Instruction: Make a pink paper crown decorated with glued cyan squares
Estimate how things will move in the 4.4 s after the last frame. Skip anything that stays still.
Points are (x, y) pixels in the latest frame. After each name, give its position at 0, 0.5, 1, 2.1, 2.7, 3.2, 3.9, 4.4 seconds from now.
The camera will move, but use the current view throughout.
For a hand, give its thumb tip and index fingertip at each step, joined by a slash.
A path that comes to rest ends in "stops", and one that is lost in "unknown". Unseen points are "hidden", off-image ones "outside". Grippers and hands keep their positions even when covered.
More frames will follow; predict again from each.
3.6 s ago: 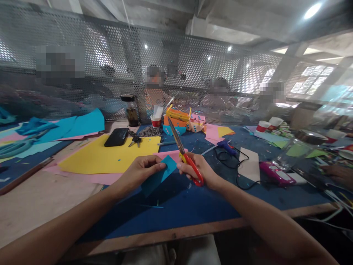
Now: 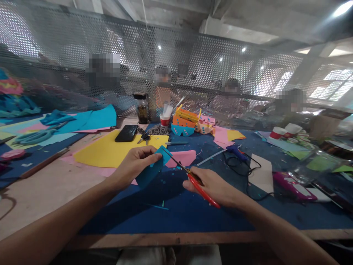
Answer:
red and yellow scissors: (189, 173) (188, 174) (187, 174) (188, 175) (188, 175) (187, 174) (195, 165) (199, 159)
folded cyan paper: (154, 166) (153, 167) (154, 167) (153, 167) (153, 167) (152, 171) (138, 152) (137, 156)
small cyan paper strip: hidden hidden hidden hidden hidden (166, 150) (168, 173) (168, 169)
left hand: (163, 154)/(157, 161) (163, 154)/(158, 161) (163, 155)/(158, 161) (163, 155)/(158, 161) (162, 155)/(158, 161) (164, 158)/(158, 164) (146, 142)/(143, 138) (165, 174)/(172, 174)
right hand: (183, 184)/(194, 185) (182, 185)/(193, 185) (182, 185)/(193, 186) (182, 185)/(195, 188) (182, 184)/(196, 189) (181, 184)/(197, 189) (187, 172)/(199, 179) (191, 166)/(201, 172)

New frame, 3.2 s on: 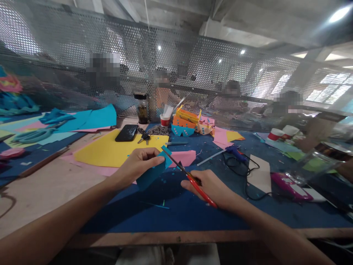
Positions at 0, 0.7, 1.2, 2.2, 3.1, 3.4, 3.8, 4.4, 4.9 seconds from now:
red and yellow scissors: (188, 174) (195, 165) (200, 159) (211, 141) (214, 142) (214, 142) (186, 155) (188, 157) (188, 156)
folded cyan paper: (154, 171) (139, 153) (134, 158) stops
small cyan paper strip: (167, 150) (169, 173) (169, 169) (169, 162) (169, 163) (172, 166) (174, 171) (175, 170) (172, 165)
left hand: (166, 157)/(159, 164) (147, 142)/(144, 138) (166, 173)/(172, 174) (168, 166)/(170, 159) (168, 167)/(168, 163) (169, 169)/(170, 166) (170, 172)/(171, 170) (173, 174)/(173, 171) (175, 167)/(172, 172)
right hand: (182, 183)/(197, 189) (188, 172)/(200, 178) (191, 165)/(201, 172) (210, 147)/(215, 147) (212, 145)/(216, 145) (206, 147)/(209, 148) (178, 166)/(184, 161) (180, 167)/(185, 164) (176, 168)/(184, 164)

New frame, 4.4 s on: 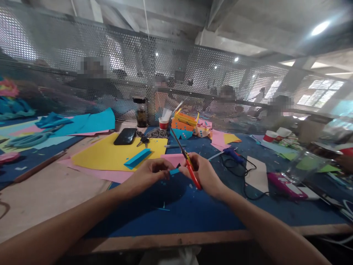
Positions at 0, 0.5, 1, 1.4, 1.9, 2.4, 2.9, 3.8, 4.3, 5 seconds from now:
red and yellow scissors: (187, 158) (188, 157) (186, 160) (186, 160) (186, 159) (186, 159) (186, 162) (180, 174) stops
small cyan paper strip: (174, 172) (172, 166) (172, 166) (172, 166) (172, 166) (172, 165) (164, 157) (158, 150) stops
left hand: (172, 175)/(173, 173) (175, 168)/(172, 173) (175, 169)/(171, 171) (175, 169)/(172, 172) (176, 171)/(172, 174) (176, 172)/(172, 174) (168, 160)/(163, 164) (163, 154)/(159, 157) stops
right hand: (179, 168)/(185, 165) (176, 169)/(183, 165) (174, 173)/(182, 168) (174, 172)/(182, 169) (174, 172)/(182, 168) (173, 172)/(181, 169) (181, 177)/(185, 174) (177, 184)/(184, 184) (176, 184)/(184, 182) (178, 181)/(184, 179)

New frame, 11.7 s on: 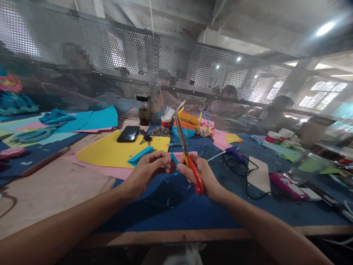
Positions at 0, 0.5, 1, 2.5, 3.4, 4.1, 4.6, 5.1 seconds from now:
red and yellow scissors: (187, 155) (186, 158) (186, 158) (191, 156) (199, 154) (195, 156) (195, 158) (189, 161)
small cyan paper strip: (174, 160) (173, 161) (173, 160) (177, 170) (180, 168) (178, 167) (173, 164) (181, 171)
left hand: (174, 159)/(172, 165) (176, 162)/(172, 165) (175, 162)/(172, 165) (181, 175)/(176, 175) (180, 171)/(176, 174) (177, 164)/(173, 168) (180, 169)/(177, 172) (179, 181)/(176, 183)
right hand: (175, 165)/(180, 167) (174, 169)/(180, 167) (173, 171)/(181, 168) (178, 170)/(185, 165) (183, 166)/(190, 162) (181, 167)/(188, 165) (180, 168)/(186, 166) (174, 175)/(180, 169)

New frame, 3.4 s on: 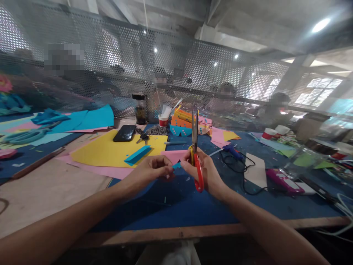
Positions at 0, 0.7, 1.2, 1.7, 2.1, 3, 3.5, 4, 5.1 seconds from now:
red and yellow scissors: (195, 152) (192, 154) (191, 156) (186, 159) (192, 153) (180, 165) stops
small cyan paper strip: (176, 166) (175, 165) (169, 163) (177, 169) (179, 171) (154, 143) stops
left hand: (176, 169)/(172, 172) (174, 162)/(170, 166) (176, 167)/(173, 171) (175, 179)/(173, 181) (179, 177)/(174, 181) (162, 148)/(160, 151) (161, 148)/(158, 150) (162, 149)/(160, 151) (163, 149)/(160, 153)
right hand: (179, 164)/(187, 160) (177, 165)/(184, 163) (176, 166)/(182, 164) (171, 173)/(176, 167) (175, 164)/(184, 161) (173, 174)/(185, 170) (173, 174)/(185, 169) stops

